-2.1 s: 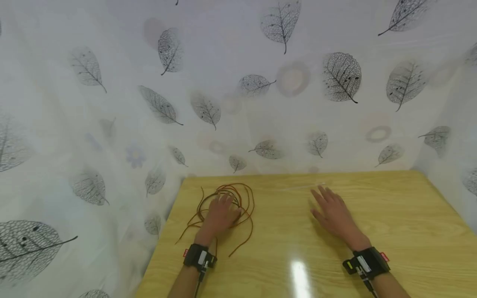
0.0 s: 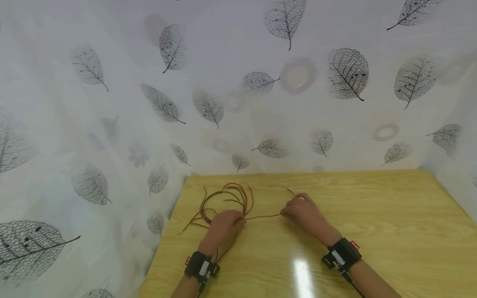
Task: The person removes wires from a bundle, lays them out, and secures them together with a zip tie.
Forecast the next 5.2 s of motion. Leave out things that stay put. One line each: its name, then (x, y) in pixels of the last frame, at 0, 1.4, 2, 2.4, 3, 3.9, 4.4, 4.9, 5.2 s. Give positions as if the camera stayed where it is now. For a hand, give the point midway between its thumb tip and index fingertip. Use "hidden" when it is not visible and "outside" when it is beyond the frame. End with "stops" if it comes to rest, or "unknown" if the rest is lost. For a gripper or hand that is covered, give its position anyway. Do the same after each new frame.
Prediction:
red wire: (250, 219) (269, 215) (304, 226) (308, 236) (315, 248) stops
red wire: hidden hidden hidden hidden hidden hidden hidden (241, 205) (230, 204)
left hand: (245, 222) (220, 217) (234, 229) (229, 239) (235, 236) (238, 215) (234, 210) (237, 208) (228, 210)
right hand: (282, 215) (338, 215) (382, 225) (386, 236) (379, 233) (288, 215) (256, 203) (249, 204) (259, 199)

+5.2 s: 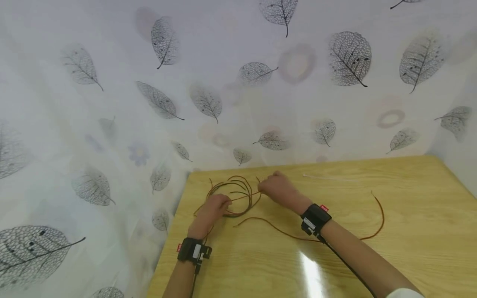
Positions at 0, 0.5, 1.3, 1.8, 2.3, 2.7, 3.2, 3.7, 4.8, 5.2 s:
red wire: (233, 199) (235, 195) (264, 193) (299, 217) (305, 231) (307, 236) stops
left hand: (231, 205) (213, 204) (213, 198) (236, 220) (238, 226) (238, 222) (239, 213) (238, 213) (232, 197) (219, 193)
right hand: (262, 193) (284, 184) (330, 182) (371, 217) (373, 227) (362, 220) (329, 205) (291, 200) (243, 193) (250, 181)

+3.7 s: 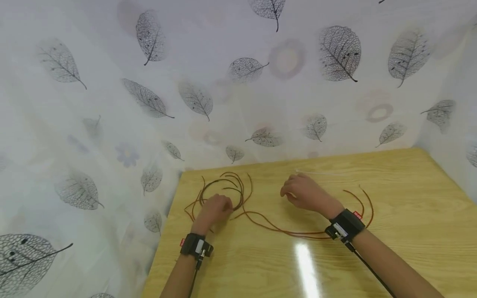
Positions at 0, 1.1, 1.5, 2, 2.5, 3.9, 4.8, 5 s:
black wire: hidden (218, 192) (213, 188) (227, 185) (269, 191) (293, 231) stops
left hand: (232, 212) (226, 196) (213, 192) (214, 194) (226, 197) (246, 211) (229, 196) (228, 195)
right hand: (284, 196) (236, 191) (243, 179) (267, 175) (317, 181) (325, 210) (240, 192) (233, 195)

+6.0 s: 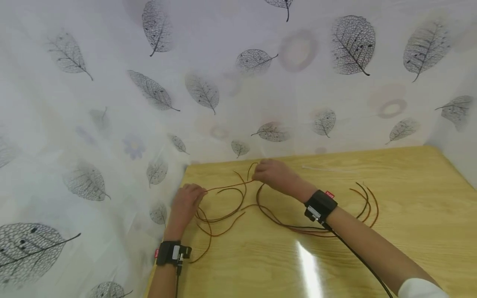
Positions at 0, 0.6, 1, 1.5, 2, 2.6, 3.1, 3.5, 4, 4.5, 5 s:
red wire: (220, 188) (234, 183) (260, 183) (288, 185) (301, 208) stops
short red wire: hidden hidden hidden hidden hidden hidden hidden hidden (208, 200) (215, 194) (233, 195)
left hand: (206, 194) (208, 190) (217, 187) (229, 187) (241, 200) (244, 203) (230, 211) (221, 214) (201, 206) (212, 197) (229, 198)
right hand: (256, 179) (282, 177) (314, 180) (362, 186) (368, 216) (370, 222) (342, 202) (299, 193) (267, 191) (238, 188) (242, 195)

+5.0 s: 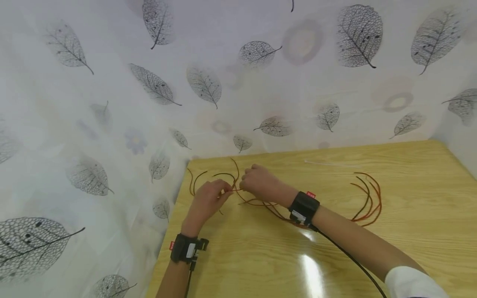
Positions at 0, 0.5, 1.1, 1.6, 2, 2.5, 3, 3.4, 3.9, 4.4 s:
short red wire: (236, 190) (260, 192) (312, 211) (315, 224) (309, 225) stops
black wire: (223, 212) (223, 212) (223, 212) (223, 212) (218, 203) (214, 197) (211, 192) (207, 181) (203, 176) (193, 177)
left hand: (232, 194) (239, 199) (282, 209) (283, 215) (239, 200) (217, 200) (217, 196) (207, 185) (205, 178) (193, 179)
right hand: (245, 191) (281, 186) (338, 208) (342, 219) (314, 206) (286, 199) (270, 193) (237, 186) (216, 180) (210, 177)

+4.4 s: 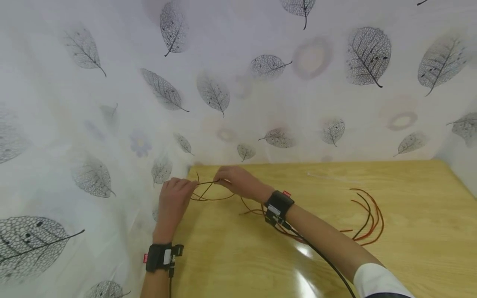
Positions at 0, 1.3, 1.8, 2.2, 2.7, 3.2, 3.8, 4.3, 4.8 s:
black wire: (201, 184) (265, 184) (306, 217) (309, 229) (308, 240) stops
red wire: (212, 199) (212, 199) (212, 199) (212, 199) (212, 199) (218, 206) (211, 199) (210, 188) (192, 186)
left hand: (197, 185) (211, 191) (250, 214) (251, 220) (230, 203) (224, 207) (209, 200) (202, 188) (197, 184)
right hand: (215, 184) (325, 178) (372, 220) (375, 237) (364, 224) (335, 208) (278, 195) (233, 191) (214, 193)

